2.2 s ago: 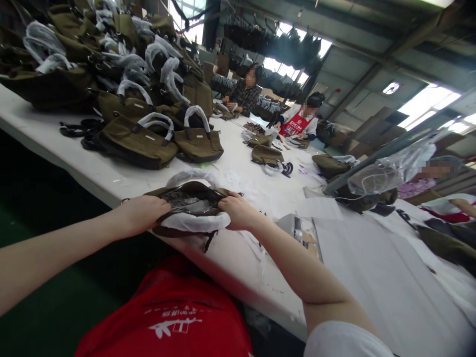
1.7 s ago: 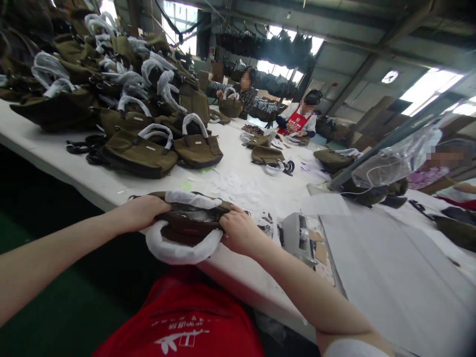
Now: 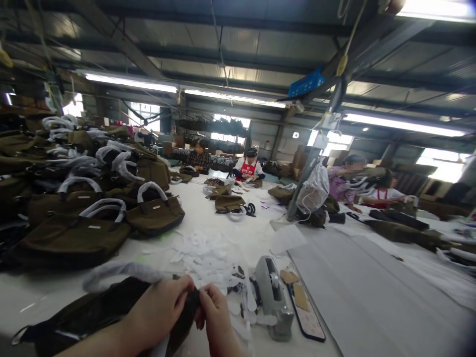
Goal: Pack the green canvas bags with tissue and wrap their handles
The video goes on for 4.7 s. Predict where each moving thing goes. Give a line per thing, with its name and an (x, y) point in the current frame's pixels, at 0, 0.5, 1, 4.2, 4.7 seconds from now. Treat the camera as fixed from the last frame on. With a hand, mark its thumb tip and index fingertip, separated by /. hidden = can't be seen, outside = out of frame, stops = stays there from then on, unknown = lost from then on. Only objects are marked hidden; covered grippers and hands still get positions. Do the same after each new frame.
olive green canvas bag with white-wrapped handles: (119, 310) (170, 310) (163, 318) outside outside
left hand: (181, 291)/(189, 296) (118, 277)/(127, 278) (150, 302)/(151, 293) outside outside
right hand: (200, 287)/(199, 300) (236, 276)/(234, 282) (203, 309)/(205, 293) outside outside

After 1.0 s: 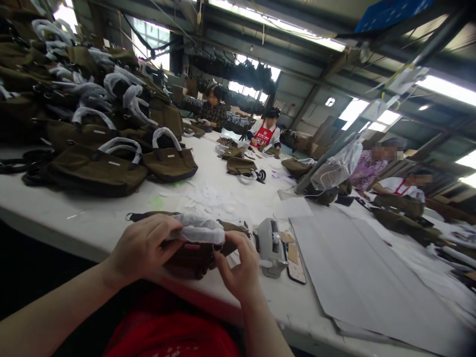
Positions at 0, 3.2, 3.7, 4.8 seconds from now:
olive green canvas bag with white-wrapped handles: (190, 248) (128, 310) (136, 298) outside
white serrated paper strip: hidden (113, 309) (104, 313) (80, 313)
left hand: (179, 235)/(178, 227) (101, 287)/(111, 294) (92, 291)/(107, 308) (75, 294)/(93, 315)
right hand: (224, 248)/(227, 237) (107, 346)/(97, 346) (84, 334)/(79, 307) (86, 319)/(104, 311)

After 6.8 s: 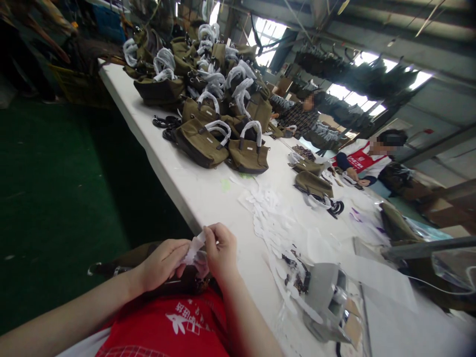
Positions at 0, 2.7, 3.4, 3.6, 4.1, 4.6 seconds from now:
olive green canvas bag with white-wrapped handles: (167, 278) (243, 228) stops
white serrated paper strip: (196, 247) (310, 209) stops
leopard-print bag charm: hidden (270, 269) (270, 269) (270, 269) (270, 269) (260, 270)
left hand: (194, 242)/(188, 264) (278, 307)/(291, 305) (294, 287)/(288, 272) (294, 284)/(292, 288) (279, 312)/(268, 327) (252, 292)/(246, 305)
right hand: (207, 232)/(204, 245) (349, 308)/(345, 292) (293, 295)/(284, 283) (286, 288)/(276, 287) (284, 276)/(278, 269) (258, 304)/(250, 281)

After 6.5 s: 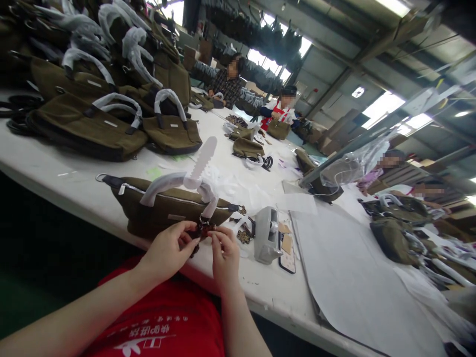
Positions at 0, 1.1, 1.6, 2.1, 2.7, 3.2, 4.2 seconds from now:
leopard-print bag charm: (201, 234) (190, 243) (190, 244) (194, 246) (198, 241) stops
left hand: (198, 238)/(197, 228) (198, 238)/(199, 233) (199, 239)/(199, 234) (189, 231)/(192, 229) (193, 232)/(193, 236) (190, 238)/(192, 234) (187, 244)/(195, 234)
right hand: (214, 237)/(207, 236) (211, 248)/(200, 243) (205, 242)/(196, 246) (205, 237)/(204, 252) (207, 240)/(207, 238) (206, 242)/(202, 249) (204, 246)/(202, 255)

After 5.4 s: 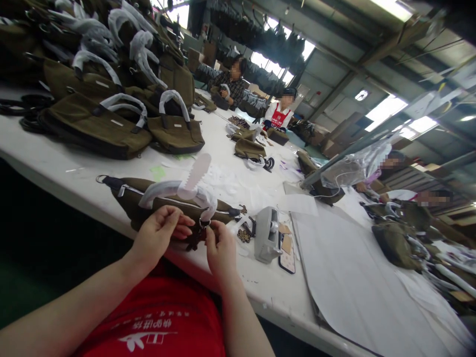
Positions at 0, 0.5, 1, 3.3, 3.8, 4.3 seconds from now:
olive green canvas bag with white-wrapped handles: (168, 207) (168, 207) (168, 207) (183, 215) stops
leopard-print bag charm: (196, 236) (194, 238) (202, 234) (211, 259) stops
left hand: (183, 212)/(182, 218) (189, 229)/(191, 230) (205, 224)/(206, 223) (214, 242)/(201, 247) (214, 249)/(207, 253) (213, 250)/(209, 251)
right hand: (211, 230)/(209, 225) (209, 226)/(207, 231) (216, 223)/(214, 219) (219, 242)/(215, 242) stops

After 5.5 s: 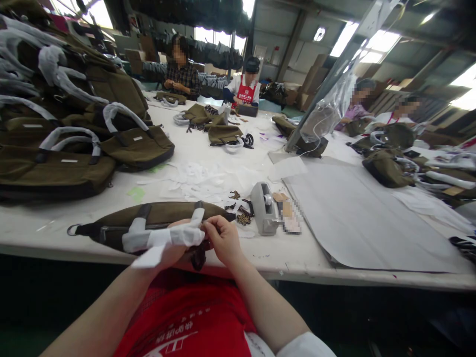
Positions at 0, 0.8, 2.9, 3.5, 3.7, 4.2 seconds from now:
olive green canvas bag with white-wrapped handles: (155, 226) (147, 216) stops
leopard-print bag charm: (198, 256) (196, 243) hidden (176, 244) (180, 240) (181, 235)
white tissue sheet: hidden hidden (159, 271) (125, 281) (124, 288) (124, 280)
right hand: (207, 223)/(205, 227) (198, 235)/(198, 241) (184, 320)/(164, 326) (181, 238)/(199, 220) (183, 231)/(193, 220) (181, 230)/(189, 227)

